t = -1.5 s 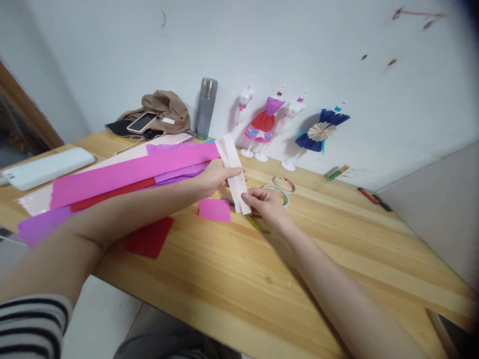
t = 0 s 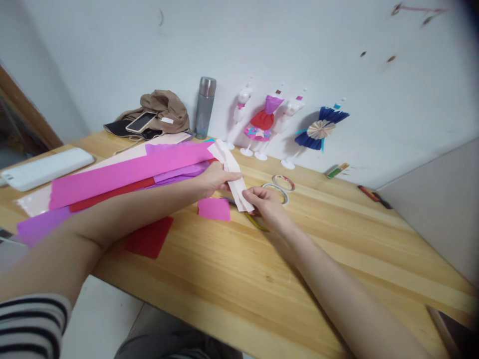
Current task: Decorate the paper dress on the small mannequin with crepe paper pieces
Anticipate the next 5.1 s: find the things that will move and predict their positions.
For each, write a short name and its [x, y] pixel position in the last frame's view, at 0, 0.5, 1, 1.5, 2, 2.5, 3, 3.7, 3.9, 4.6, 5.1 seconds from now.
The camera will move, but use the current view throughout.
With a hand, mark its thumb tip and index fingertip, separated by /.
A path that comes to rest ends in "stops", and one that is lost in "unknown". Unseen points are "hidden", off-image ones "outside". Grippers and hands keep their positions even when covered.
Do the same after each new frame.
pale pink crepe paper strip: [234, 176] [233, 175] [233, 175] [232, 173] [231, 174] [230, 174] [228, 174] [226, 176] stops
left hand: [243, 178]/[239, 174] [240, 173]/[239, 174] [244, 184]/[242, 178] [241, 182]/[241, 174] [245, 178]/[240, 175] [241, 170]/[238, 169] [232, 155]/[232, 156] [220, 142]/[222, 144] [218, 143]/[221, 144] stops

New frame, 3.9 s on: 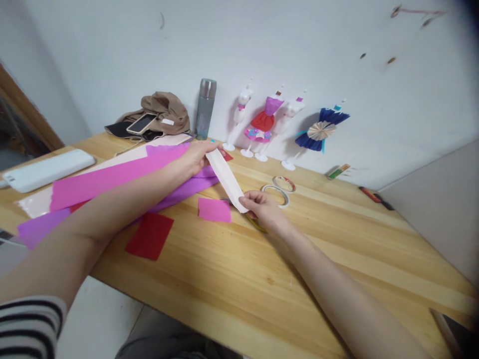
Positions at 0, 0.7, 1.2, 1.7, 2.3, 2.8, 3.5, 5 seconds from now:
pale pink crepe paper strip: [226, 178] [225, 178] [224, 177] [227, 174] [242, 172] [248, 175] [245, 176] [254, 184]
left hand: [219, 144]/[221, 145] [218, 143]/[218, 145] [218, 141]/[218, 146] [216, 143]/[217, 144] [221, 152]/[222, 154] [223, 161]/[224, 161] [220, 166]/[224, 162] [225, 177]/[224, 176]
right hand: [236, 198]/[239, 206] [236, 196]/[239, 205] [234, 198]/[237, 207] [244, 193]/[248, 200] [272, 179]/[279, 186] [277, 180]/[286, 183] [276, 178]/[284, 183] [286, 175]/[286, 178]

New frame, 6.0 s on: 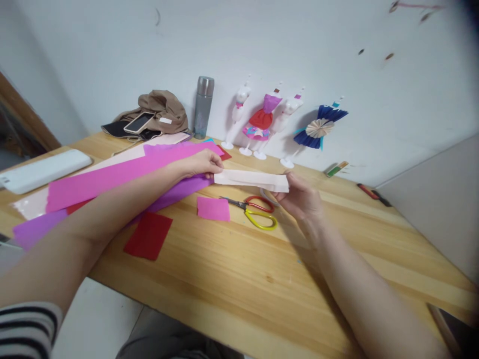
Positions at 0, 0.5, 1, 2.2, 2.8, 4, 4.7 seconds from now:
pale pink crepe paper strip: [251, 179] [238, 207] [240, 200] [236, 207] [244, 193] [251, 184] [248, 191]
left hand: [222, 173]/[222, 173] [232, 175]/[233, 176] [246, 184]/[247, 184] [254, 198]/[256, 189] [258, 169]/[254, 187] [245, 175]/[240, 181] [243, 186]/[244, 185]
right hand: [284, 174]/[286, 178] [268, 201]/[264, 208] [246, 187]/[253, 193] [242, 195]/[241, 191] [252, 184]/[261, 191] [263, 180]/[267, 184] [257, 185]/[262, 187]

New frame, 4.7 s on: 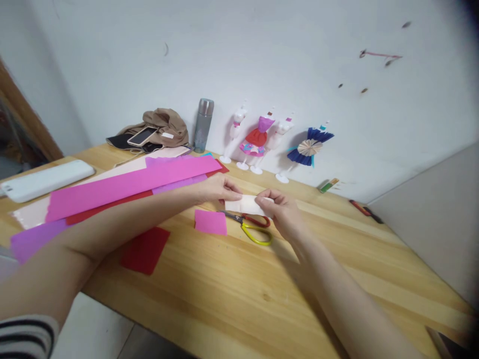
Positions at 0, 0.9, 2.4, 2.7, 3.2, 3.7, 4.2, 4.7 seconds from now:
pale pink crepe paper strip: [245, 205] [247, 204] [250, 206] [243, 212] [245, 219] [249, 216] [249, 221] [247, 221]
left hand: [241, 200]/[241, 199] [247, 193]/[235, 201] [234, 204]/[233, 206] [236, 208]/[234, 211] [240, 212]/[240, 216] [235, 212]/[236, 212] [234, 214]/[238, 213] [239, 211]/[236, 214]
right hand: [254, 200]/[258, 202] [255, 199]/[261, 202] [263, 190]/[259, 200] [248, 207]/[247, 195] [246, 210]/[250, 216] [252, 209]/[257, 213] [247, 214]/[253, 217] [246, 211]/[252, 216]

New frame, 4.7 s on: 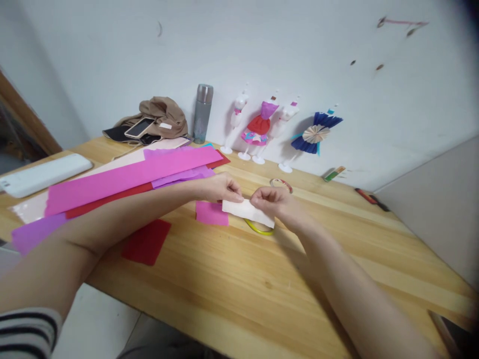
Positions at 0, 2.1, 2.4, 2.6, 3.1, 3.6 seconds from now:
pale pink crepe paper strip: [249, 211] [223, 160] [235, 170] [244, 178] [258, 178] [266, 168]
scissors with red and yellow handles: [253, 223] [262, 203] [288, 180] [286, 169] [292, 168] [301, 168]
left hand: [241, 202]/[237, 205] [225, 159]/[219, 165] unknown
right hand: [247, 201]/[253, 206] [267, 205]/[259, 196] [275, 176]/[264, 175] [266, 167]/[268, 164] [270, 172]/[277, 167] [279, 165]/[285, 164]

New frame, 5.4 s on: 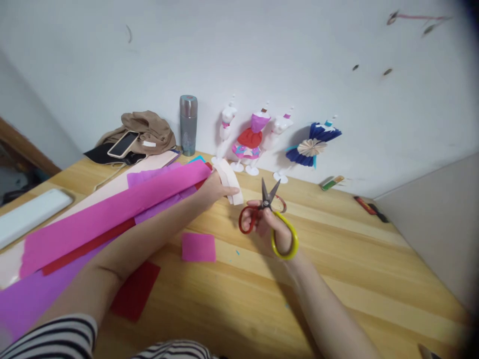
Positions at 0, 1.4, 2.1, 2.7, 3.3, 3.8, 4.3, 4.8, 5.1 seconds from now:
pale pink crepe paper strip: [230, 182] [229, 180] [232, 183] [232, 183] [232, 185] [233, 188] [234, 189] [236, 193] [237, 193]
scissors with red and yellow handles: [267, 216] [252, 224] stops
left hand: [241, 191]/[234, 160] [240, 187]/[238, 168] [241, 197]/[237, 163] [240, 197]/[236, 161] [240, 198]/[236, 165] [241, 195]/[242, 174] [241, 198]/[243, 174] [243, 201]/[245, 178] [243, 203]/[245, 175]
right hand: [263, 208]/[250, 205] [256, 211]/[232, 219] [262, 210]/[237, 223] [264, 208]/[241, 227] stops

